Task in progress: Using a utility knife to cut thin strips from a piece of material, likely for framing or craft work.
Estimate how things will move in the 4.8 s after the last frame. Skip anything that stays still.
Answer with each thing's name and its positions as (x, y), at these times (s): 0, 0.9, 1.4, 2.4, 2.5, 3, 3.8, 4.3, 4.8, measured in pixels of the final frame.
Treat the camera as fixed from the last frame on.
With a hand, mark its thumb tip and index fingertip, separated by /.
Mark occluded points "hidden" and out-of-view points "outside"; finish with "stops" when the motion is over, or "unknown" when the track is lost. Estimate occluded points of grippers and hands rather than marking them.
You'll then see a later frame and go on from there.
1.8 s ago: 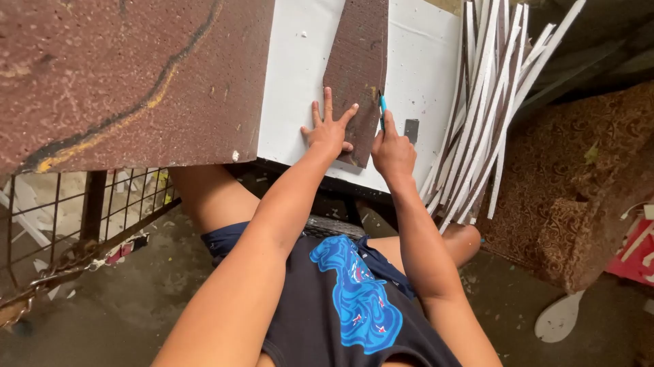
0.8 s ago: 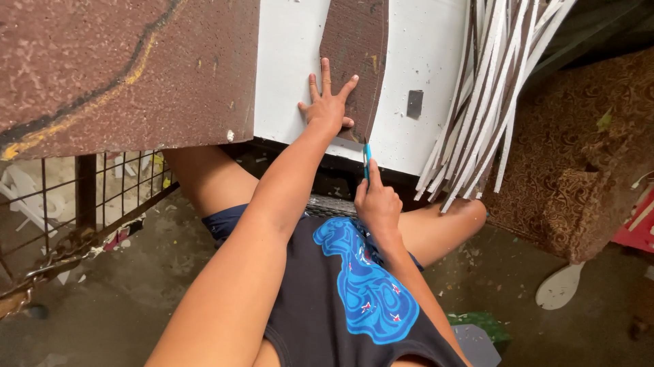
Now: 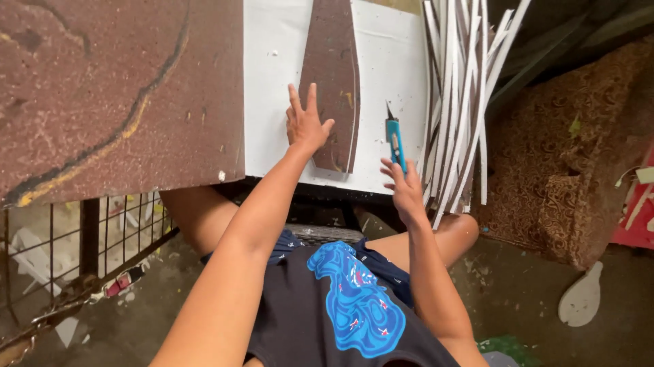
blue utility knife: (393, 140) (376, 157) (374, 91) (337, 11) (337, 11) (337, 12) (338, 11) outside (334, 11)
tapered brown foam piece: (331, 73) (332, 118) (333, 110) (330, 101) stops
left hand: (329, 123)/(312, 86) (326, 171)/(315, 136) (333, 135)/(322, 108) (331, 132)/(322, 102) (331, 132)/(322, 102) unknown
right hand: (397, 163)/(391, 158) (377, 177)/(373, 171) (375, 115)/(378, 104) (341, 35)/(342, 26) (341, 34)/(342, 25) (341, 37)/(342, 26) (340, 35)/(343, 25) (338, 30)/(337, 4) (341, 37)/(341, 15)

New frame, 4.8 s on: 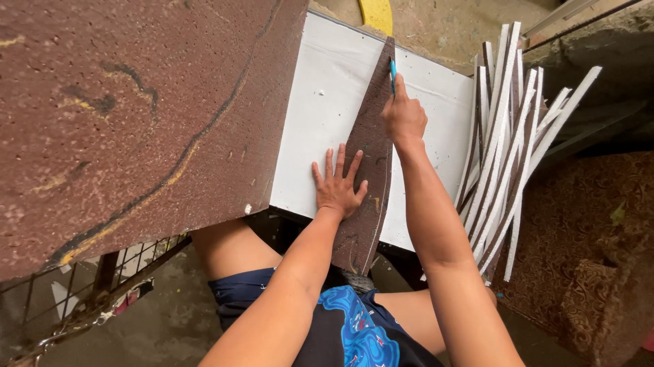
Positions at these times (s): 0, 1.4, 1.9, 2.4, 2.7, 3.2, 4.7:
blue utility knife: (392, 71) (395, 108) (394, 123) (394, 132) (395, 139) (411, 155) (393, 53)
right hand: (394, 97)/(398, 75) (393, 131)/(398, 110) (391, 148)/(397, 126) (391, 157)/(398, 136) (392, 164)/(398, 142) (408, 175)/(411, 152) (395, 74)/(396, 61)

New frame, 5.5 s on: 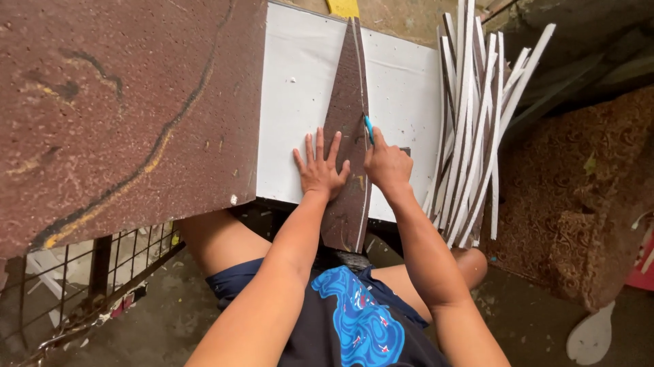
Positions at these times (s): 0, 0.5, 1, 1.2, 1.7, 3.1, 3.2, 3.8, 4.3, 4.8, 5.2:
blue utility knife: (369, 127) (381, 189) (389, 178) (387, 177) (409, 183) (524, 185) (520, 180) (391, 170) (386, 148) (377, 136) (376, 140)
tapered brown foam piece: (346, 131) (349, 132) (350, 137) (352, 140) (350, 144) (350, 146) (350, 145) (351, 144) (352, 137) stops
thin brown and white foam strip: (366, 107) (366, 107) (366, 107) (400, 179) (415, 209) hidden hidden hidden hidden hidden hidden
left hand: (348, 163)/(339, 133) (347, 163)/(339, 134) (337, 167)/(311, 141) (336, 173)/(321, 154) (331, 174)/(322, 157) (330, 174)/(321, 157) (330, 172)/(321, 156) (339, 158)/(327, 134) (350, 159)/(349, 135) stops
right hand: (372, 149)/(373, 133) (382, 204)/(384, 189) (374, 193)/(384, 200) (372, 194)/(381, 197) (385, 203)/(393, 205) (506, 193)/(502, 206) (505, 195)/(497, 197) (386, 190)/(380, 186) (381, 168)/(388, 153) (375, 156)/(378, 139) (374, 160)/(378, 143)

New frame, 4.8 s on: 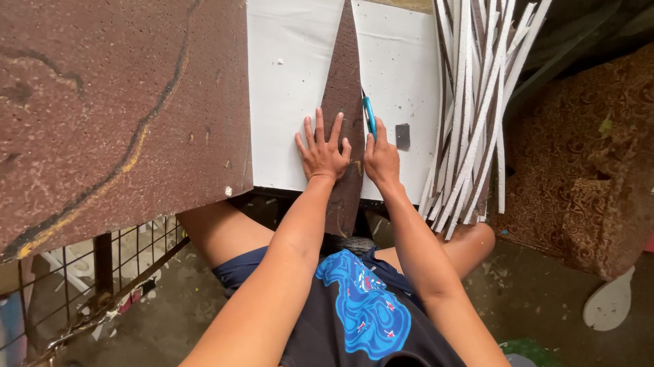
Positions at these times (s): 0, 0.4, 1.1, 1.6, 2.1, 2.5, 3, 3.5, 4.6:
blue utility knife: (369, 114) (369, 118) (369, 127) (369, 127) (370, 127) (374, 130) (371, 130) (373, 125) (370, 134)
right hand: (369, 136)/(371, 117) (368, 140)/(372, 121) (368, 151)/(373, 131) (367, 151)/(370, 131) (368, 150)/(371, 131) (373, 153)/(376, 133) (369, 151)/(372, 132) (371, 147)/(374, 128) (369, 156)/(371, 137)

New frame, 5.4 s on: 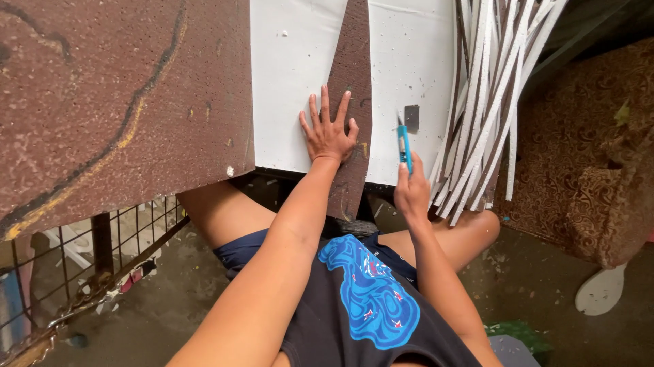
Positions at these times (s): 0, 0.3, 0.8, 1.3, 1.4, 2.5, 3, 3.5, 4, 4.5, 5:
blue utility knife: (404, 146) (406, 142) (365, 55) (361, 0) (362, 0) outside stops
right hand: (406, 165)/(408, 150) (403, 163)/(407, 152) (363, 87)/(373, 59) (362, 39)/(368, 5) (362, 37)/(369, 5) (361, 35)/(368, 3) (362, 36)/(367, 1) (362, 35)/(368, 1) (363, 34)/outside (364, 37)/outside (366, 42)/(371, 1)

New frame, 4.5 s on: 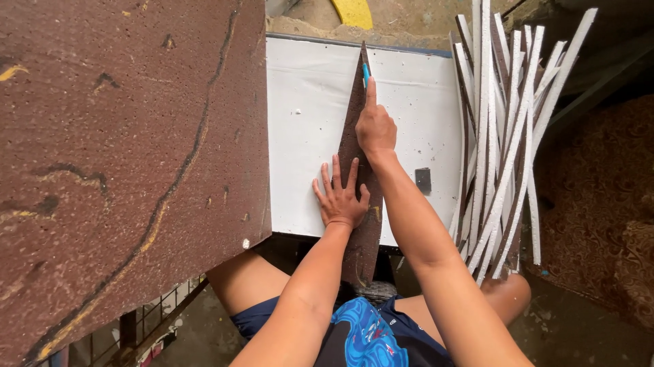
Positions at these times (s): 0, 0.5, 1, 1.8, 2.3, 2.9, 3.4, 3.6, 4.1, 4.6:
blue utility knife: (366, 74) (367, 77) (368, 81) (370, 87) (370, 91) (371, 96) (371, 98) (372, 102) (373, 108) (374, 113)
right hand: (370, 112)/(373, 80) (372, 116)/(374, 82) (374, 120)/(376, 87) (375, 125)/(377, 93) (375, 127)/(378, 96) (377, 132)/(379, 101) (376, 133)/(378, 103) (378, 136)/(379, 106) (377, 141)/(380, 113) (377, 144)/(381, 117)

